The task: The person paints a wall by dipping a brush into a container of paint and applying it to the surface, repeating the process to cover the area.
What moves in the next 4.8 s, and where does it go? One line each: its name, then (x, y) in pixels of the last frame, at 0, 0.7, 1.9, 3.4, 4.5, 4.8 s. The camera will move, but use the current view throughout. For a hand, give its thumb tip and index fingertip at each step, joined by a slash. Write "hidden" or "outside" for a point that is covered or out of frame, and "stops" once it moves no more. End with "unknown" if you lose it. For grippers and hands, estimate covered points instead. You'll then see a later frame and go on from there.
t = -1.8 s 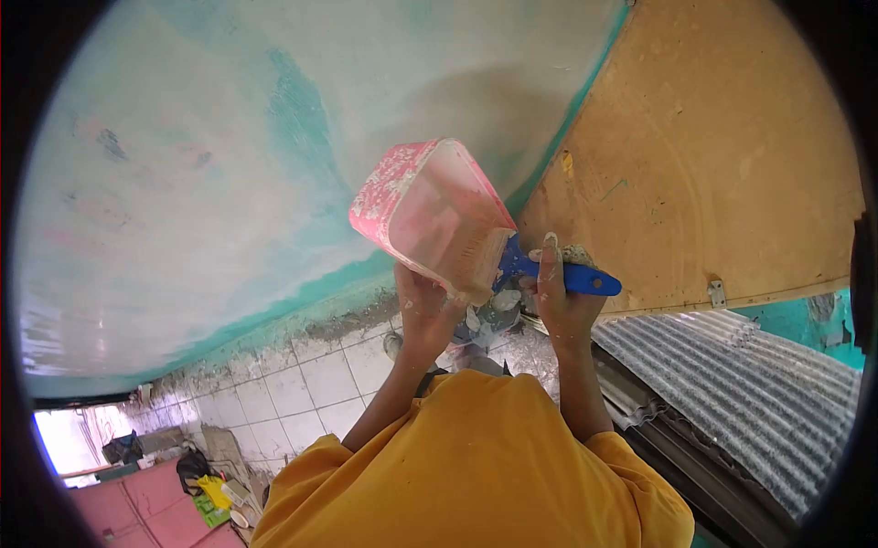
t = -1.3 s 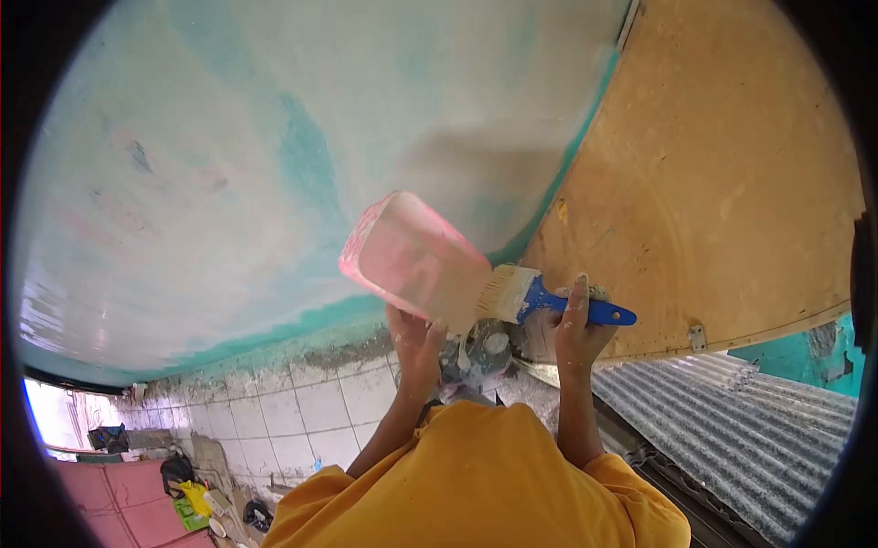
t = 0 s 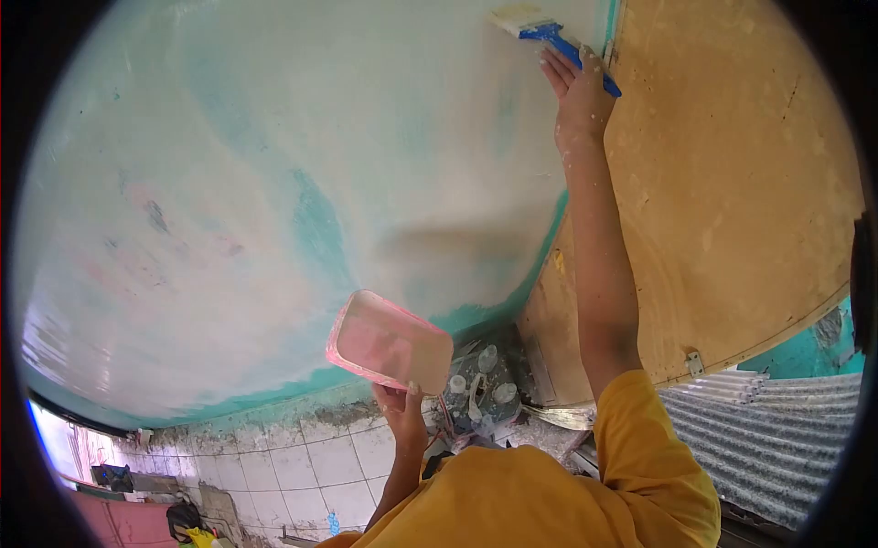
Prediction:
pink plastic paint container: (390, 342) (384, 350) (376, 361) (357, 373) (366, 391) (389, 381)
blue-handled paintbrush: (553, 38) (537, 110) (496, 222) (438, 390) (427, 426) (468, 420)
left hand: (416, 385)/(390, 365) (408, 387)/(384, 370) (394, 396)/(374, 380) (395, 411)/(354, 387) (392, 435)/(354, 401) (411, 423)/(379, 395)
right hand: (587, 59)/(571, 54) (561, 112)/(552, 108) (514, 233)/(506, 233) (461, 378)/(453, 385) (454, 418)/(446, 423) (496, 412)/(485, 419)

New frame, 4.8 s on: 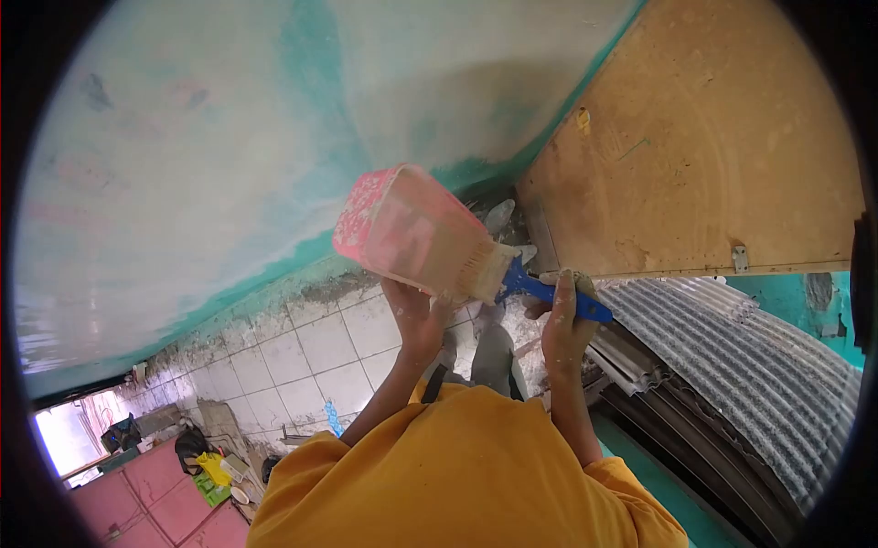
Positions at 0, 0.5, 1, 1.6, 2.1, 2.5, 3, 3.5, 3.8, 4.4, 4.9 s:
pink plastic paint container: (414, 233) (433, 199) (429, 225) (397, 256) (405, 263) (407, 264) (398, 267) (373, 282) (384, 279) (412, 268) (421, 272)
blue-handled paintbrush: (527, 284) (580, 174) (553, 89) (523, 147) (546, 96) (519, 148) (527, 112) (523, 113) (552, 105) (534, 143) (535, 139)
left hand: (447, 290)/(399, 255) (468, 241)/(427, 227) (466, 259)/(427, 251) (425, 280)/(390, 275) (433, 284)/(396, 282) (436, 285)/(397, 282) (428, 288)/(391, 284) (398, 305)/(369, 299) (410, 302)/(379, 296) (442, 288)/(404, 287) (453, 293)/(414, 293)
right hand: (566, 273)/(547, 282) (605, 183)/(590, 177) (571, 99)/(558, 95) (534, 154)/(526, 155) (563, 118)/(550, 115) (530, 151)/(523, 152) (541, 132)/(532, 129) (536, 119)/(529, 118) (567, 127)/(558, 122) (543, 149)/(537, 149) (543, 153)/(537, 149)

